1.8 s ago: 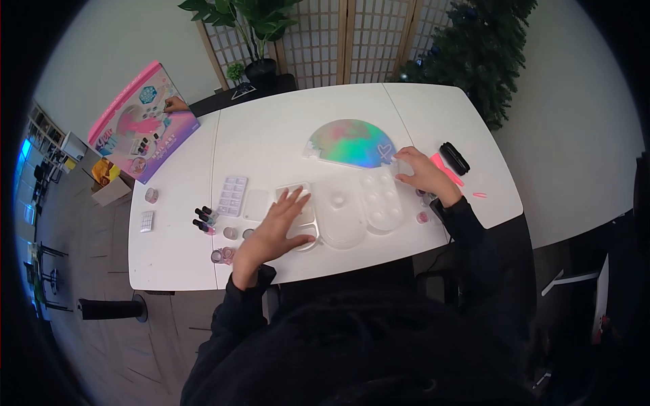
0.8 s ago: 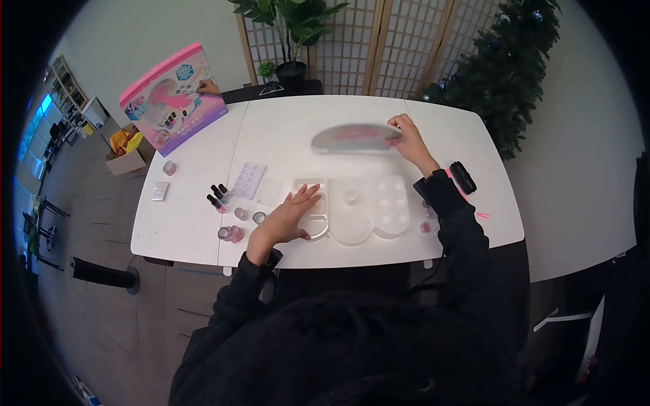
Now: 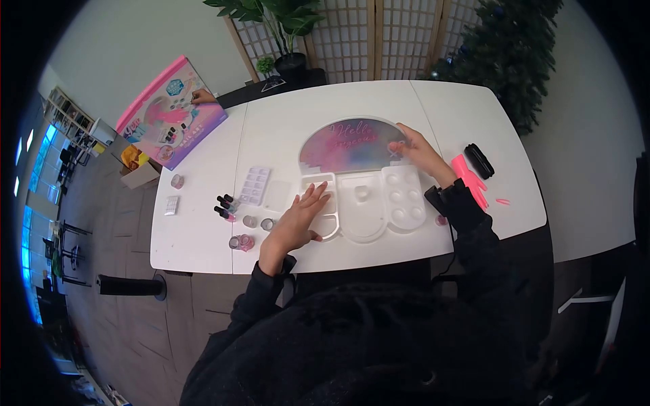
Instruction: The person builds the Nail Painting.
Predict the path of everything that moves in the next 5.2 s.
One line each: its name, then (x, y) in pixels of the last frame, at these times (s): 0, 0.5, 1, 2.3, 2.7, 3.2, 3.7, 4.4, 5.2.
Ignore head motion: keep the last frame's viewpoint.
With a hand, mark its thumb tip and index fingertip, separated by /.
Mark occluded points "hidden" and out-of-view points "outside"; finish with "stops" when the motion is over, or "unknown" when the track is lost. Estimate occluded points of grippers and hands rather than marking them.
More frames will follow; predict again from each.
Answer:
holographic semicircular backboard: (351, 145) (357, 151) stops
pink practice hand: (470, 181) (470, 181) (470, 181) (468, 183) (465, 172) (360, 204) (352, 193) (354, 194) (362, 197)
left hand: (315, 238)/(330, 193) (315, 235)/(330, 195) (320, 190)/(311, 169) (311, 167)/(293, 148) (324, 186)/(332, 183) (349, 190)/(336, 167) (348, 180)/(343, 163) (349, 180)/(345, 173) (261, 182)/(259, 178)
right hand: (389, 143)/(384, 129) (393, 152)/(388, 134) (402, 167)/(396, 153) (465, 191)/(479, 168) (474, 170)/(475, 149) (376, 200)/(365, 184) (371, 203)/(362, 180) (370, 205)/(367, 179) (390, 211)/(359, 200)

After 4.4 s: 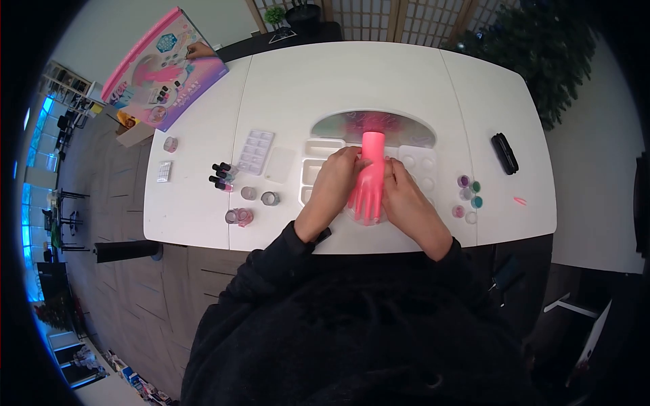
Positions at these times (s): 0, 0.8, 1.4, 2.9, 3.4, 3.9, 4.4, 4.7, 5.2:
lavender nail tip case: (255, 151) (257, 141) (256, 137) (327, 157) stops
small pink sticks: (520, 201) (520, 201) (520, 201) (520, 201) (509, 193) (495, 183) (359, 180) (331, 166) (331, 164)
left hand: (366, 158)/(361, 149) (262, 148)/(260, 142) (263, 147)/(238, 123) (296, 159)/(291, 142) (301, 163)/(306, 156) (298, 171)/(305, 162) (352, 182)/(354, 174) (323, 161)/(331, 158) (313, 169)/(321, 163)
right hand: (386, 188)/(386, 158) (408, 200)/(376, 185) (405, 202)/(375, 187) (460, 178)/(445, 164) (511, 193)/(515, 180) (494, 190)/(501, 189) (368, 193)/(371, 180) (381, 200)/(382, 184) (384, 198)/(376, 179)

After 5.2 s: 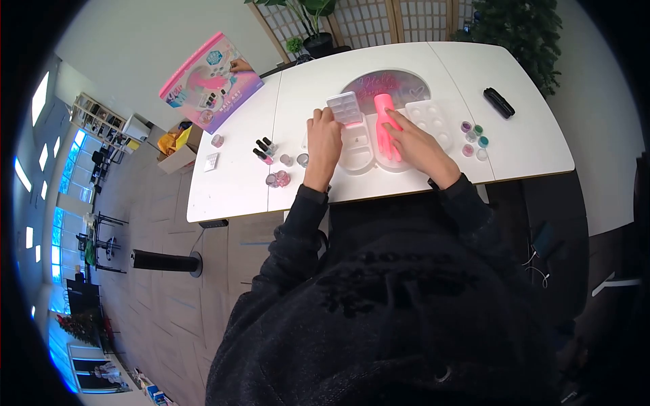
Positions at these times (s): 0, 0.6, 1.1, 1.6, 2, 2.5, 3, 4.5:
small jar of purple beads: (272, 180) (272, 180) (272, 180) (281, 177) (287, 174) (339, 157) (347, 151) (341, 133)
small jar of pink beads: (282, 179) (282, 179) (282, 179) (282, 179) (294, 177) (350, 155) (436, 200) hidden
left hand: (336, 126)/(341, 122) (293, 134)/(291, 128) (328, 160)/(330, 141) (284, 175)/(272, 160) (298, 178)/(289, 172) (349, 162)/(344, 151) (349, 154)/(349, 141) (344, 136)/(349, 127)
right hand: (395, 137)/(385, 123) (397, 139)/(386, 123) (396, 139)/(385, 124) (398, 140)/(385, 124) (397, 141)/(384, 125) (356, 160)/(344, 142) (390, 133)/(389, 127) (532, 186)/(525, 184)

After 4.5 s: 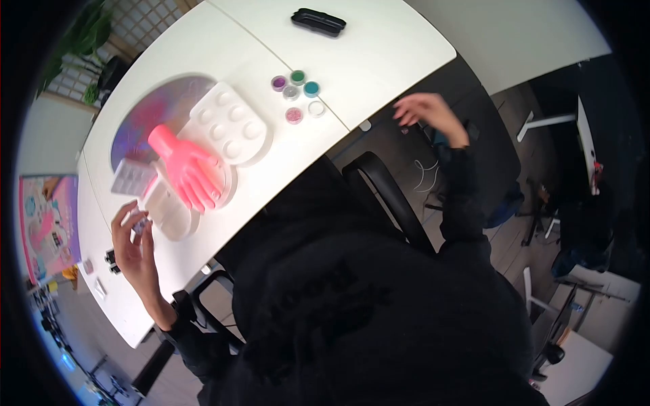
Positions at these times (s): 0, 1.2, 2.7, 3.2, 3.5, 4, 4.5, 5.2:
small jar of purple beads: (140, 224) (160, 123) (125, 170) (133, 218) (140, 217) (153, 217) stops
small jar of pink beads: hidden hidden hidden (413, 112) (299, 89) (152, 208) (162, 206) (160, 209)
small jar of pale beads: (133, 260) (133, 260) (133, 260) (133, 260) (133, 260) (133, 260) (133, 260) (132, 242)
left hand: (146, 222)/(142, 210) (172, 112)/(154, 124) (146, 174)/(133, 162) (137, 223)/(126, 209) (141, 221)/(130, 212) (152, 224)/(144, 216) (148, 222)/(141, 212) (149, 252)/(141, 238)
right hand: (406, 101)/(396, 101) (386, 159)/(390, 158) (368, 127)/(369, 120) (407, 114)/(400, 101) (293, 104)/(277, 78) (154, 211)/(148, 207) (165, 200)/(163, 203) (156, 198)/(145, 199)

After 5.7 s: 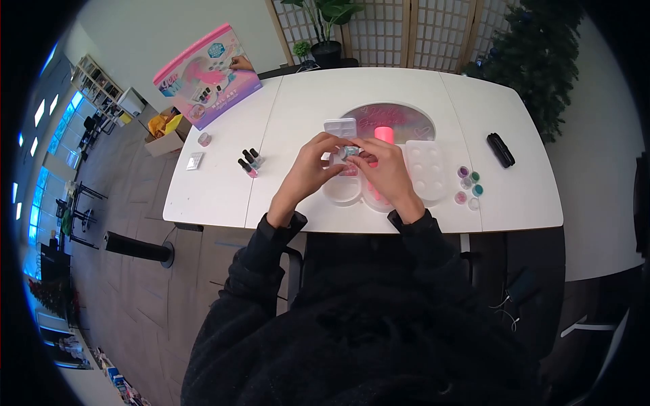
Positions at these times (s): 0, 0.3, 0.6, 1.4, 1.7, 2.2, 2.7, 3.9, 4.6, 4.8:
small jar of teal beads: (350, 152) (354, 157) (348, 157) (345, 163) (345, 165) hidden hidden hidden (354, 162) (353, 162)
left hand: (348, 165)/(352, 141) (333, 162)/(337, 144) (330, 163)/(336, 150) (331, 165)/(334, 158) (331, 167)/(337, 159) (339, 177)/(344, 165) (339, 181)/(344, 164) (343, 188)/(349, 162) (339, 189)/(348, 165) (339, 192)/(350, 167)
right hand: (350, 157)/(350, 137) (354, 162)/(355, 151) (354, 158)/(353, 148) (356, 163)/(353, 162) (356, 167)/(353, 163) (359, 174)/(351, 170) (361, 174)/(353, 168) (362, 178)/(356, 162) stops

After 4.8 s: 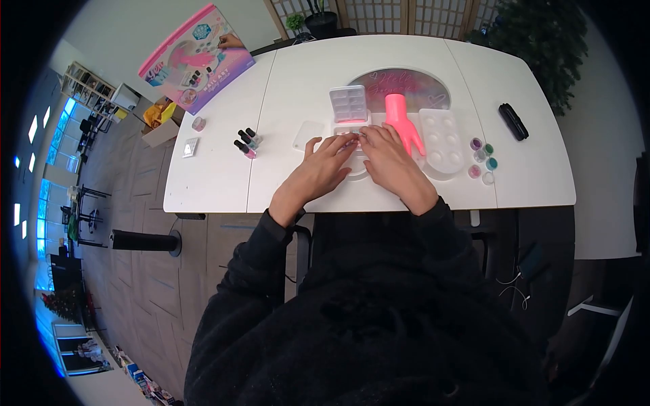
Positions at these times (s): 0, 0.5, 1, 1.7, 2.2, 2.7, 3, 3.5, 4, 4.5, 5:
clear plastic lid: (308, 135) (308, 135) (308, 135) (308, 135) (308, 135) (310, 135) (305, 135) (353, 138) (350, 134) stops
purple nail polish bottle: (246, 141) (246, 141) (246, 141) (246, 141) (246, 141) (246, 141) (246, 141) (246, 141) (246, 141) (246, 141) (220, 139)
left hand: (345, 168)/(356, 141) (343, 167)/(350, 143) (342, 164)/(348, 141) (342, 164)/(352, 143) (335, 157)/(346, 130) (310, 154)/(304, 132) (298, 146)/(292, 114) (334, 149)/(351, 133) (333, 146)/(349, 128) (231, 138)/(232, 126) (216, 133)/(213, 128)
right hand: (369, 155)/(363, 138) (370, 151)/(363, 138) (366, 149)/(362, 136) (370, 150)/(363, 138) (371, 150)/(362, 138) (371, 152)/(364, 144) (377, 152)/(367, 133) (384, 160)/(397, 122) (381, 155)/(396, 118) stops

